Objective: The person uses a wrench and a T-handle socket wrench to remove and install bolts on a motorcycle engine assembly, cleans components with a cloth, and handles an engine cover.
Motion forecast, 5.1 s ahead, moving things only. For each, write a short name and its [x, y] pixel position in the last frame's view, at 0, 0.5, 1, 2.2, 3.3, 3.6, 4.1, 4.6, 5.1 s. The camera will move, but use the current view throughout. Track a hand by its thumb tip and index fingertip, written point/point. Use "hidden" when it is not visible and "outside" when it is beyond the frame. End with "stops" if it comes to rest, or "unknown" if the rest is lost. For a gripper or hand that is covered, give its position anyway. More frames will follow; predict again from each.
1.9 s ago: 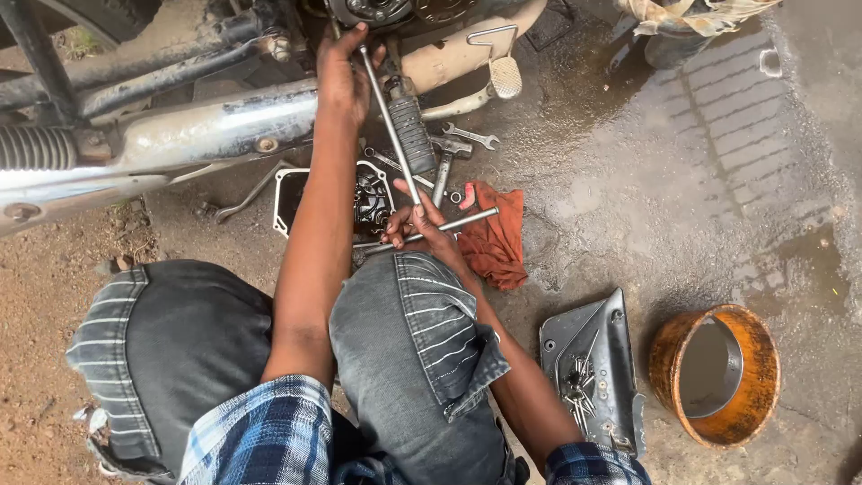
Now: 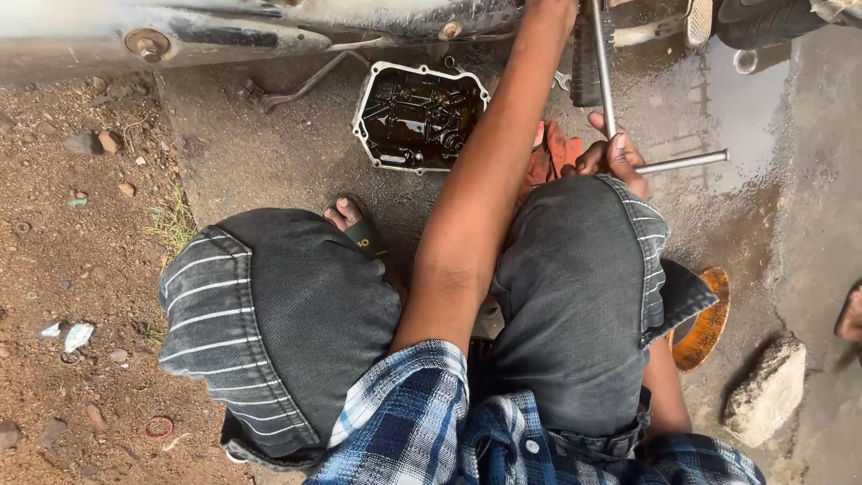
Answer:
silver T-handle socket wrench: [606, 92] [620, 91] [636, 91] [638, 99] [633, 101] [635, 98] [637, 101] [646, 98] [639, 94]

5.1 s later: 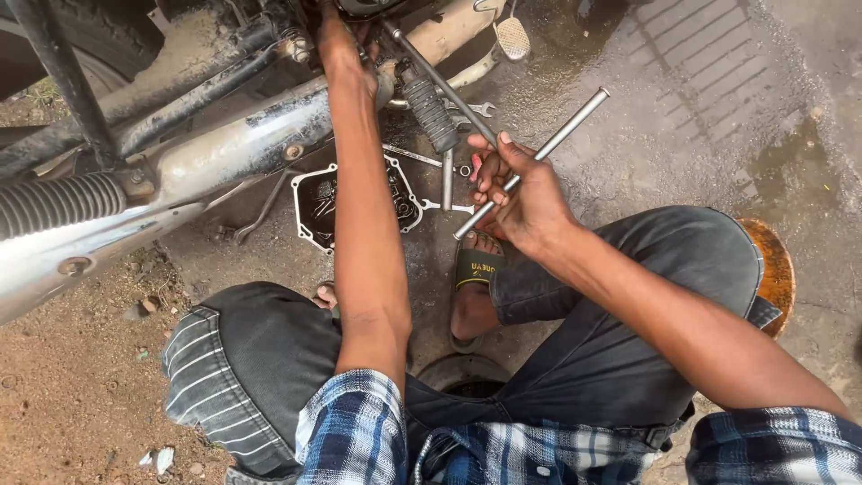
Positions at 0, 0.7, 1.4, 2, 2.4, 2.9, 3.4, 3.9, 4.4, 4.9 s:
silver T-handle socket wrench: [462, 108] [472, 103] [473, 114] [466, 111] [463, 116] [465, 115] [463, 110] [466, 107] [478, 97] [491, 114]
left hand: [322, 3]/[338, 8] [321, 23]/[317, 12] [302, 19]/[358, 12] [308, 21]/outside [313, 22]/outside [317, 19]/outside [329, 23]/outside [336, 16]/outside [311, 11]/outside [313, 20]/outside

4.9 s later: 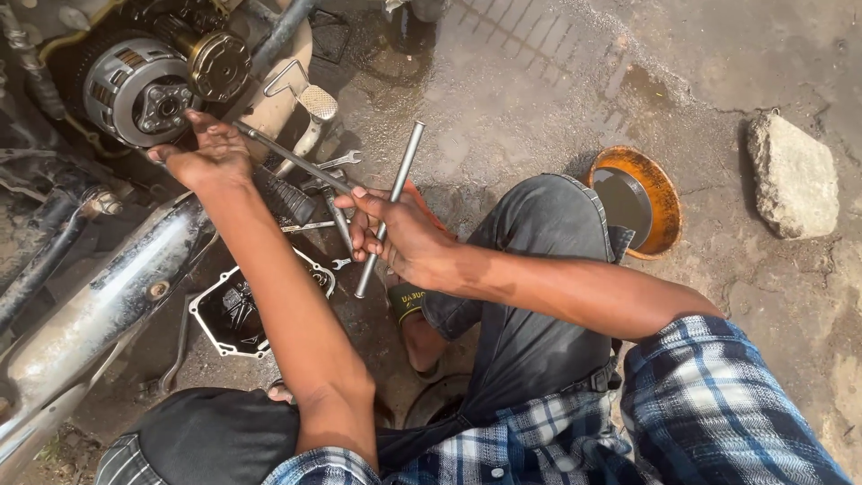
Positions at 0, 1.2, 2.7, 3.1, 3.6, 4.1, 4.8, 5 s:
silver T-handle socket wrench: [323, 175] [431, 258] [444, 279] [430, 262] [395, 256] [558, 260] stops
red-orange cloth rag: [420, 209] [420, 209] [383, 210] [392, 203] [392, 208] [391, 215] [399, 191] [399, 184]
left hand: [144, 160]/[184, 116] [381, 229]/[371, 208] [378, 201]/[372, 188] [368, 211]/[361, 194] [368, 238]/[381, 233] [368, 241]/[375, 227] [369, 204]/[373, 198] [366, 204]/[375, 196]
right hand: [355, 189]/[336, 207] [476, 313]/[463, 303] [443, 307]/[432, 308] [444, 304]/[440, 307] [445, 341]/[438, 341] [422, 210]/[408, 191] [390, 233]/[389, 206] [381, 230]/[391, 193]

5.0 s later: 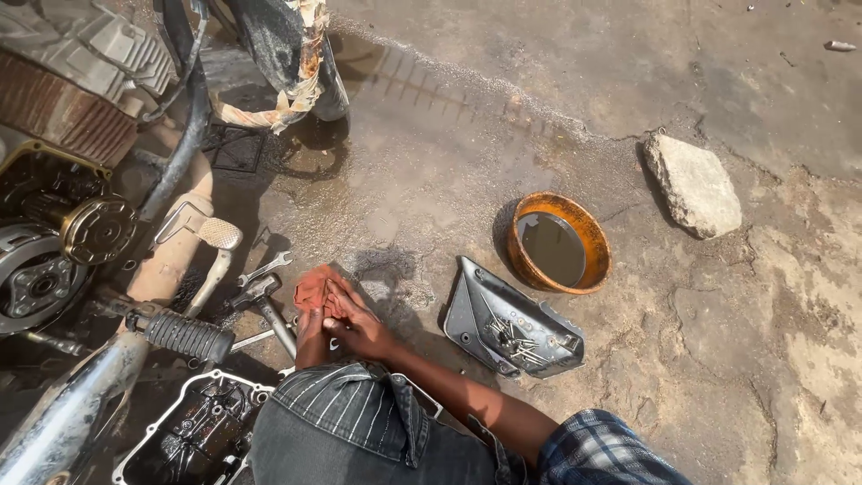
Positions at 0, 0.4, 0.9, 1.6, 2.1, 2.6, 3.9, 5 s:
red-orange cloth rag: [317, 287] [327, 288] [335, 287] [316, 296] [311, 291] [333, 294] [307, 317] [301, 304]
left hand: [313, 299]/[324, 286] [334, 304]/[338, 299] [318, 302]/[311, 285] [319, 298]/[312, 291] [296, 308]/[325, 292] [369, 311]/[327, 273] [312, 307]/[297, 301] [263, 304]/[296, 278]
right hand: [328, 325]/[331, 284] [339, 300]/[333, 290] [343, 290]/[347, 294] [323, 319]/[340, 322] [328, 321]/[312, 301] [347, 286]/[339, 276] [395, 312]/[384, 285] [308, 314]/[294, 278]

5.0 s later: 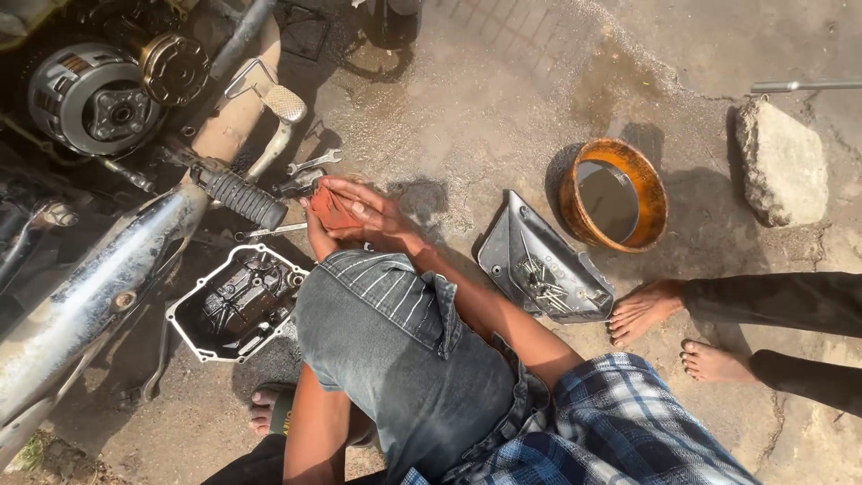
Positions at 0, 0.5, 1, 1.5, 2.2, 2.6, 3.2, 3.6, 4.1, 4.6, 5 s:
red-orange cloth rag: [337, 209] [353, 199] [367, 203] hidden hidden [384, 260] stops
left hand: [298, 201]/[334, 184] [359, 206]/[346, 187] [370, 221]/[342, 197] [356, 234]/[338, 214] [360, 228]/[355, 215] [221, 188]/[205, 180] [147, 196]/[116, 197] [154, 176]/[91, 173] [171, 179]/[90, 165] [184, 151]/[118, 96] [199, 172]/[137, 134]
right hand: [343, 219]/[337, 180] [372, 213]/[359, 218] [392, 238]/[381, 243] [405, 240]/[397, 241] [388, 229]/[385, 223] [220, 164]/[211, 156] [230, 132]/[213, 117] [200, 111]/[189, 95] [200, 126]/[186, 114] [567, 134]/[553, 124] [493, 297]/[489, 299]

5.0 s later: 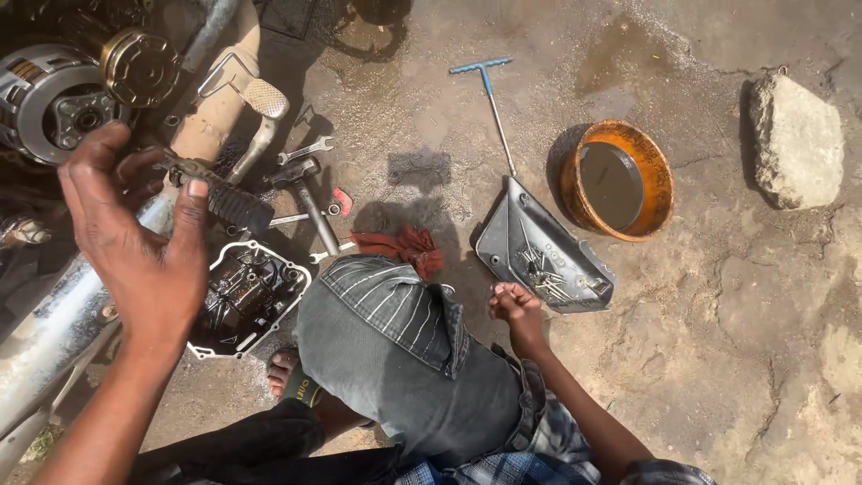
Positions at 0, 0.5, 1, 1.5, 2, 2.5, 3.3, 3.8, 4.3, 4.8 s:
red-orange cloth rag: [401, 248] [401, 248] [401, 248] [410, 261] [406, 249] [398, 264] [427, 189] [405, 189] [404, 173] [371, 160]
blue-handled T socket wrench: [496, 116] [496, 116] [496, 116] [498, 115] [495, 104] [488, 102] [403, 179] [408, 219] [409, 199] [434, 212]
left hand: [203, 182]/[135, 144] [337, 249]/[333, 222] [359, 258]/[368, 243] [407, 259]/[398, 227] [422, 249]/[407, 223] [422, 275]/[421, 245] [420, 166]/[414, 158] [394, 158]/[396, 157] [405, 163]/[391, 169] [380, 148]/[358, 152]
right hand: [501, 291]/[496, 292] [420, 236]/[416, 235] [440, 217]/[437, 215] [501, 168]/[507, 164] [504, 161]/[507, 155] [504, 139]/[508, 147] [422, 236]/[419, 250] [423, 257]/[419, 269] [409, 223]/[406, 233] [433, 230]/[433, 247]

